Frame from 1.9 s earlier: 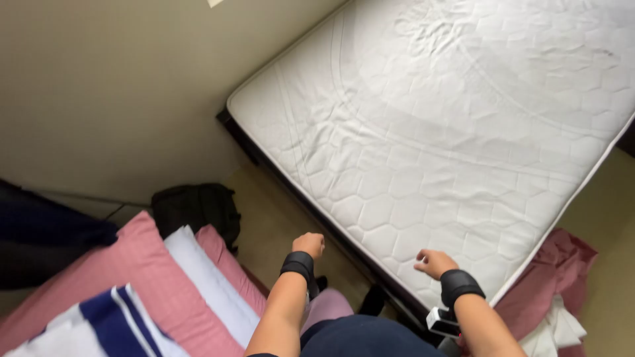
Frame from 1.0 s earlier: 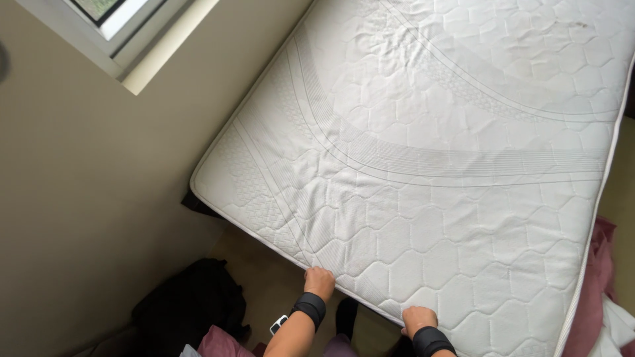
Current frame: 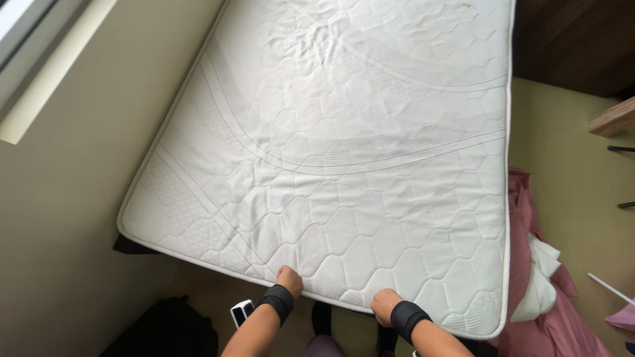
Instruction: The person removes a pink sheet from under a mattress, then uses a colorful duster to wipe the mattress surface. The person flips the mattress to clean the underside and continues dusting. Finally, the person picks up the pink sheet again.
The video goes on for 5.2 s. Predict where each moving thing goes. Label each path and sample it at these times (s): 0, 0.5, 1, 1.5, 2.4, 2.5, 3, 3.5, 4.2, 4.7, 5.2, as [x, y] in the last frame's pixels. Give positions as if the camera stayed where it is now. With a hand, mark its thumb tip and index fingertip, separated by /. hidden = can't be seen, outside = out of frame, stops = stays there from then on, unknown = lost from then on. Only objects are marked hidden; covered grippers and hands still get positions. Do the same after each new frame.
white quilted mattress: [342, 134] [343, 144] [330, 151] [336, 133] [329, 166] [333, 168] [334, 200] [321, 226] [325, 208] [360, 199] [372, 217]
left hand: [295, 286]/[289, 287] [288, 285]/[283, 288] [287, 288]/[283, 286] [290, 281]/[286, 281] [237, 297]/[241, 295] [235, 298]/[239, 297] [299, 299]/[298, 300] [371, 335]/[378, 329] [407, 329]/[428, 318] [442, 322]/[455, 292] [453, 336]/[468, 302]
right hand: [379, 314]/[383, 313] [382, 310]/[387, 308] [383, 311]/[390, 311] [386, 307]/[388, 305] [315, 298]/[320, 288] [314, 301]/[317, 289] [372, 341]/[375, 326] outside/[444, 351] outside [483, 336]/[478, 325] [485, 302]/[482, 292]

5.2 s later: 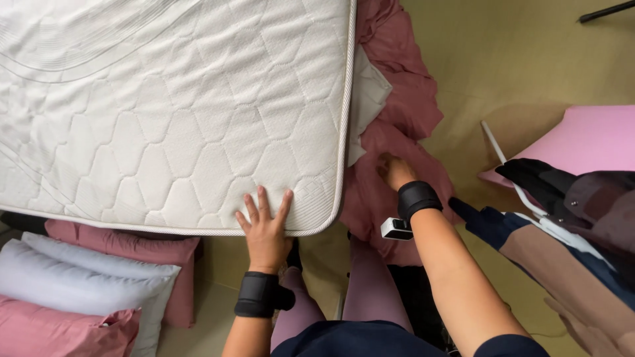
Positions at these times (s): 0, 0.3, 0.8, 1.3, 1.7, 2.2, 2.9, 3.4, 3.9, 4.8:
white quilted mattress: [179, 104] [193, 110] [184, 89] [190, 98] [153, 130] [100, 199] stops
pink bed sheet: [375, 188] [375, 188] [375, 188] [375, 188] [365, 190] [330, 227] [321, 221] [261, 226] [160, 343] outside
left hand: [278, 231]/[289, 192] [267, 222]/[282, 191] [266, 220]/[275, 179] [280, 209]/[277, 176] [275, 209]/[276, 178] [263, 241]/[260, 237] [306, 208]/[300, 193] [273, 245]/[279, 241] outside [234, 328]/[224, 312]
right hand: [379, 171]/[381, 158] [398, 163]/[395, 152] [373, 97]/[373, 81] [360, 159]/[358, 151] [347, 209]/[345, 196] [302, 228]/[307, 219] [310, 234]/[313, 224] [306, 251]/[305, 230] [257, 296]/[223, 283] outside

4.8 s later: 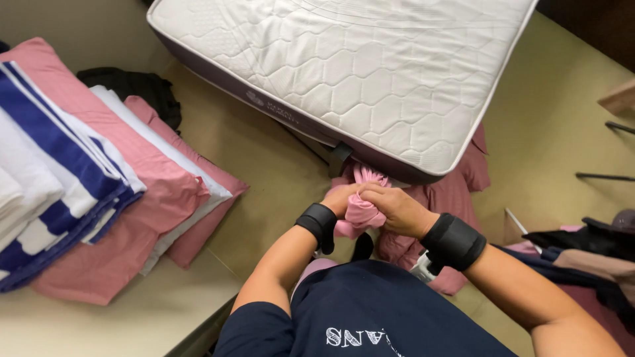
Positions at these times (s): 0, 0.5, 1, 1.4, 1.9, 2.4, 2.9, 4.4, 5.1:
pink bed sheet: [363, 203] [301, 222] [241, 232] [266, 173] [327, 179] [268, 235] [226, 161] [396, 87] [396, 87]
left hand: [370, 206]/[377, 186] [268, 203]/[278, 193] [144, 194]/[141, 177] [266, 213]/[243, 159] [300, 186]/[304, 170] [256, 191]/[260, 177] [247, 147]/[249, 128] [292, 260]/[288, 261] [257, 317]/[250, 322]
right hand: [370, 214]/[356, 198] [347, 207]/[336, 161] [314, 197]/[304, 183] [267, 178]/[258, 159] [313, 207]/[303, 167] [299, 188]/[298, 180] [286, 116]/[277, 98] [281, 224]/[269, 221] [272, 277]/[259, 273]

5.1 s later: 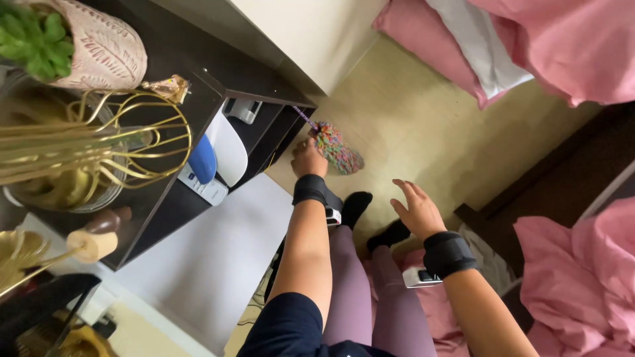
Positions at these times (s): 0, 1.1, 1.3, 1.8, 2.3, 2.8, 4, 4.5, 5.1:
white quilted mattress: [617, 188] [617, 188] [617, 188] [617, 188] [617, 188] [617, 188] outside outside outside
pink bed sheet: [580, 288] [580, 288] [580, 288] outside outside outside outside stops
multicolored duster: [333, 147] [353, 172] [355, 185] [500, 163] outside outside outside outside outside
left hand: [319, 150]/[312, 140] [321, 150]/[320, 146] [346, 181]/[342, 181] [442, 198]/[429, 191] outside outside outside [621, 327]/[623, 321] outside
right hand: [392, 201]/[395, 179] [430, 206]/[440, 186] [494, 232]/[523, 212] outside outside outside outside outside [580, 339]/[602, 349]

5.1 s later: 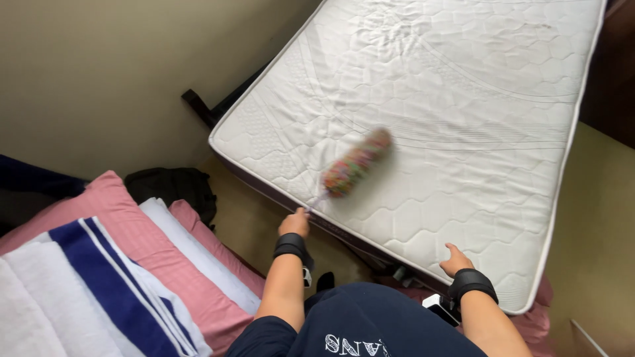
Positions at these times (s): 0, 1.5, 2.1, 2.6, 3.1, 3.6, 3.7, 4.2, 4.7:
multicolored duster: [354, 166] [475, 203] [534, 237] [374, 112] [340, 119] [259, 113] [219, 116] [397, 195] [245, 116]
left hand: [307, 214]/[303, 216] [394, 216]/[410, 211] [457, 211]/[457, 213] [329, 155]/[327, 158] [297, 169]/[295, 171] [244, 177]/[243, 180] [232, 179]/[232, 184] [316, 203]/[316, 203] [254, 176]/[253, 182]
right hand: [441, 263]/[447, 242] [469, 262]/[470, 256] [490, 268]/[504, 257] [434, 230]/[441, 216] [370, 209]/[374, 196] [372, 215]/[371, 207] [372, 216]/[370, 205] [376, 229]/[377, 223] [397, 205]/[395, 197]

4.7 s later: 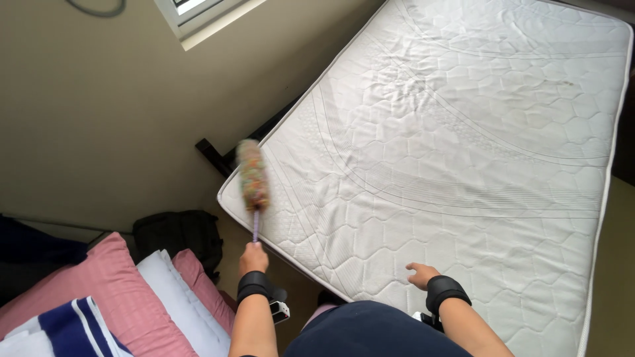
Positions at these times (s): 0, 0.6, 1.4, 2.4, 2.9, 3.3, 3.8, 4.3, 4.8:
multicolored duster: [253, 178] [337, 171] [291, 146] [267, 143] [259, 147] [261, 115] [263, 103] [282, 152] [274, 164]
left hand: [259, 241]/[258, 246] [287, 216]/[283, 218] [241, 184]/[240, 187] [217, 187]/[220, 185] [202, 157]/[207, 152] [209, 142]/[216, 138] [218, 136]/[223, 134] [225, 153]/[230, 154] [218, 159]/[222, 159]
right hand: [409, 276]/[408, 265] [409, 280]/[408, 270] [335, 254]/[338, 247] [324, 233]/[326, 231] [285, 214]/[292, 207] [276, 211]/[285, 204] [274, 214]/[279, 212] [281, 211]/[292, 206] [281, 172]/[290, 182]

